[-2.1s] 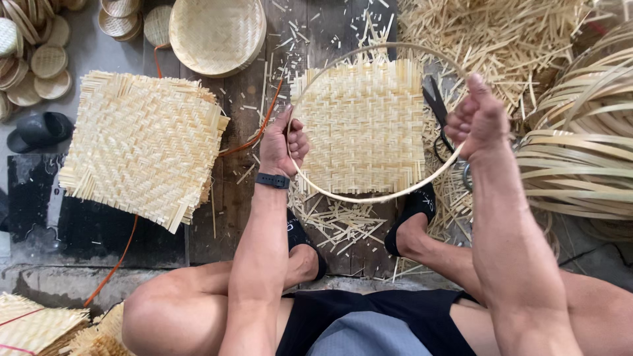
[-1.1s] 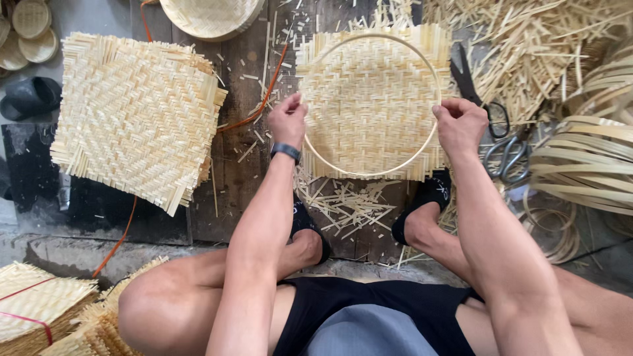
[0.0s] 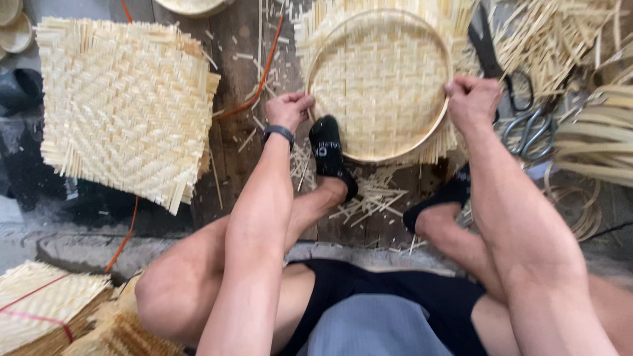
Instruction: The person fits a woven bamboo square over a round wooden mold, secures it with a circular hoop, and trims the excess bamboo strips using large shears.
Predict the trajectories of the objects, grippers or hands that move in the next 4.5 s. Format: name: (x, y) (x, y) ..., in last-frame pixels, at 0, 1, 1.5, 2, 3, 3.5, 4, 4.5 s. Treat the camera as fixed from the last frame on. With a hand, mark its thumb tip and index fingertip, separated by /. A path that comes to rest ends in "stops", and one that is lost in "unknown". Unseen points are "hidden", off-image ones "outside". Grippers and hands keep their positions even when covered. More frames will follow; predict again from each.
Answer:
thin bamboo hoop: (380, 86) (385, 82) (381, 84) (379, 93) (372, 107) (368, 116) (390, 110) (374, 122)
woven bamboo mat: (382, 81) (385, 75) (381, 87) (378, 94) (372, 104) (368, 114) (392, 107) (380, 119)
round wooden mold: hidden hidden hidden hidden hidden hidden (387, 112) (372, 125)
large black shears: (493, 71) (493, 71) (493, 71) (493, 71) (493, 71) (493, 71) (493, 71) (472, 102)
left hand: (312, 96)/(308, 94) (377, 19)/(379, 18) (378, 20)/(373, 39) (371, 21)/(356, 50) (272, 98)/(270, 98) (288, 100)/(302, 104) (289, 83)/(323, 86) (401, 98)/(348, 88)
right hand: (450, 87)/(450, 82) (349, 152)/(347, 124) (389, 26)/(389, 38) (429, 40)/(420, 74) (526, 93)/(544, 100) (444, 95)/(420, 97) (466, 100)/(442, 97) (471, 142)/(490, 125)

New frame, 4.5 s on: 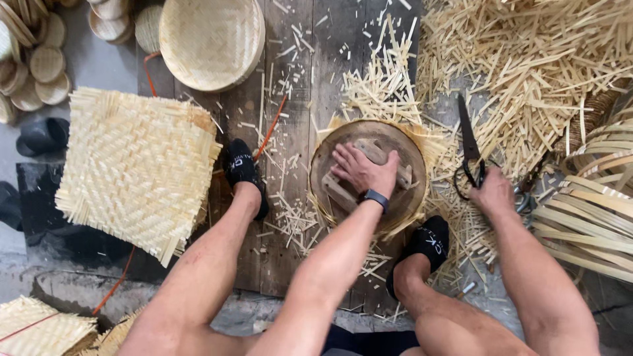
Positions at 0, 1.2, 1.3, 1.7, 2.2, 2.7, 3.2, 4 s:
thin bamboo hoop: (369, 177) (356, 178) (356, 179) (356, 180) (355, 182) (351, 184) (350, 184) (355, 189)
woven bamboo mat: (374, 175) (358, 182) (358, 182) (355, 185) stops
round wooden mold: (369, 177) (355, 177) (355, 178) (354, 180) (353, 182) (350, 184) (349, 184) (353, 189)
large black shears: (472, 153) (440, 160) (440, 161) (440, 163) (434, 159) (432, 161) (427, 161) (407, 152)
left hand: (396, 153)/(346, 142) (384, 197)/(377, 158) (381, 201)/(380, 162) (369, 212)/(384, 178) (376, 208)/(357, 168) (376, 210)/(360, 168) (363, 224)/(364, 180) (343, 231)/(370, 195)
right hand: (472, 192)/(492, 175) (452, 178)/(463, 177) (453, 178)/(472, 181) (454, 179)/(470, 177) (448, 175)/(465, 176) (445, 175)/(463, 178) (440, 177)/(457, 178) (421, 172)/(440, 163)

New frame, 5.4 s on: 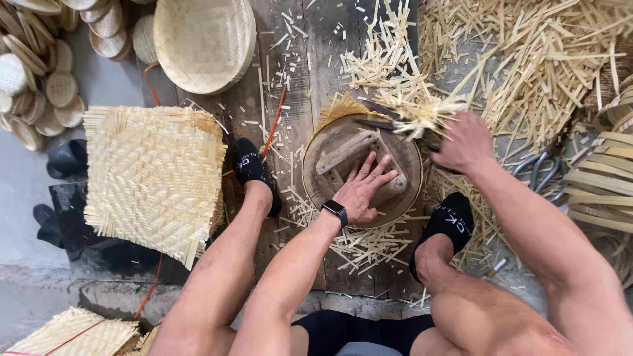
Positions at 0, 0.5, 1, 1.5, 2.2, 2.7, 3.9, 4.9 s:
round wooden mold: (362, 172) (361, 168) (366, 168) (368, 167) (370, 168) (369, 172) (363, 180) (374, 175)
large black shears: (410, 124) (415, 128) (432, 145) (428, 134) (443, 129) (448, 116) (469, 123) (469, 123)
left hand: (372, 213)/(395, 172) (400, 184)/(373, 152) (398, 198)/(382, 159) (399, 198)/(383, 158) (377, 216)/(388, 175) (365, 219)/(385, 183) (370, 112)/(364, 110) (316, 194)/(317, 200)
right hand: (437, 149)/(461, 139) (437, 136)/(455, 133) (440, 166)/(467, 156) (443, 153)/(465, 145) (468, 150)/(492, 153) (468, 143)/(484, 146) (412, 174)/(421, 175) (420, 185)/(425, 183)

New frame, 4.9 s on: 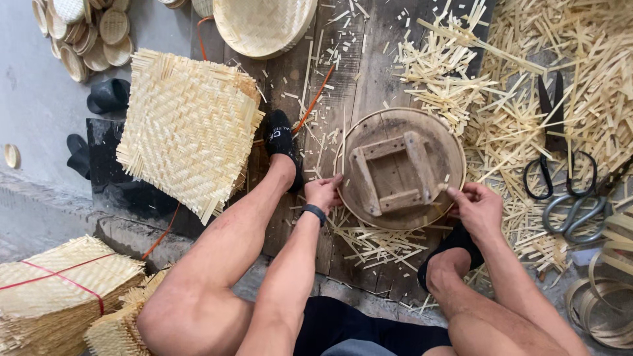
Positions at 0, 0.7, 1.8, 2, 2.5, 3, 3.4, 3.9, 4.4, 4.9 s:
thin bamboo hoop: (404, 170) (411, 151) (387, 91) outside hidden hidden hidden hidden hidden hidden
woven bamboo mat: hidden hidden (387, 91) outside hidden hidden hidden hidden hidden hidden
round wooden mold: (403, 170) (406, 151) (528, 195) (520, 193) (439, 147) (394, 131) (394, 131) (394, 131) (394, 131) hidden
woven bamboo mat: (188, 131) (188, 131) (188, 131) (188, 131) (192, 114) (111, 58) (409, 121) (422, 126) (431, 126) (419, 124)
left hand: (339, 176)/(339, 182) (362, 184)/(356, 184) (354, 128)/(355, 121) (383, 63)/(376, 47) (253, 166)/(211, 134) (112, 125)/(110, 115) (383, 184)/(393, 172) (355, 136)/(346, 132) (371, 151)/(364, 150) (352, 130)/(342, 129)
right hand: (451, 190)/(455, 189) (450, 177)/(471, 163) (575, 217)/(565, 189) (564, 214)/(555, 181) (514, 157)/(490, 129) (450, 182)/(447, 190) (499, 148)/(484, 148) (483, 161)/(498, 154) (401, 170)/(406, 133) (403, 170)/(412, 133)

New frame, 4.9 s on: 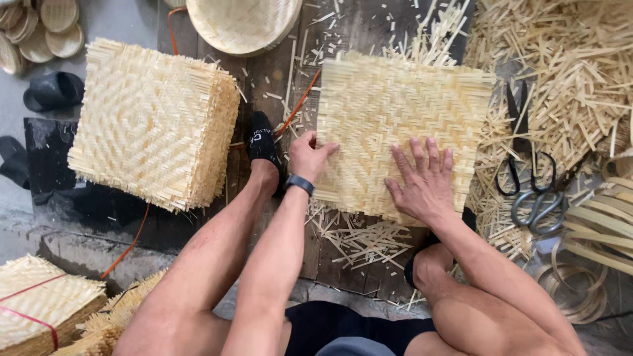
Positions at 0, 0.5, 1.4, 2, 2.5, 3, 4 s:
woven bamboo mat: (401, 138) (379, 135) (361, 131) (394, 133) stops
thin bamboo hoop: hidden hidden hidden hidden outside (469, 278) (435, 163)
left hand: (336, 143)/(326, 143) (323, 142)/(306, 148) (302, 133)/(265, 120) (296, 117)/(267, 101) (494, 91)/(512, 112) (386, 161)/(381, 194) (302, 120)/(332, 134)
right hand: (388, 182)/(395, 147) (486, 186)/(508, 164) outside outside (554, 335)/outside (411, 181)/(489, 186) (617, 122)/(556, 144)

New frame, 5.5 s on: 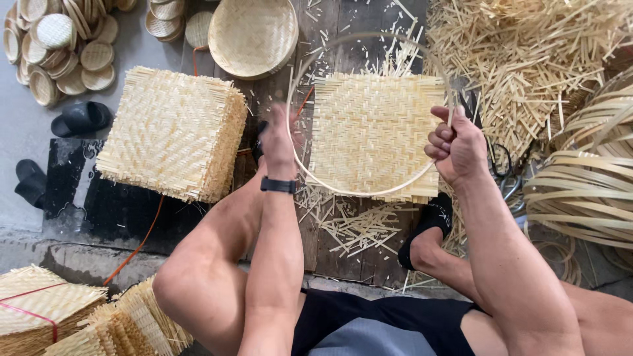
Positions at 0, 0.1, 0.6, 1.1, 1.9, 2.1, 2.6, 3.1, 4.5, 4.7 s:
thin bamboo hoop: (371, 114) (373, 116) (373, 117) (372, 129) (371, 135) (372, 137) (370, 139) (378, 134) (375, 148) (371, 147)
left hand: (273, 107)/(288, 106) (286, 116)/(304, 114) (292, 119)/(305, 119) (318, 138)/(314, 125) (317, 143)/(312, 138) (319, 144)/(314, 140) (319, 146)/(314, 143) (355, 104)/(347, 92) (375, 94)/(365, 107) (376, 93)/(367, 108)
right hand: (462, 105)/(435, 110) (459, 106)/(434, 110) (449, 115)/(442, 113) (424, 138)/(427, 130) (422, 140)/(427, 138) (423, 143)/(427, 141) (422, 145)/(425, 145) (362, 178)/(365, 147) (408, 108)/(406, 130) (417, 107)/(409, 128)

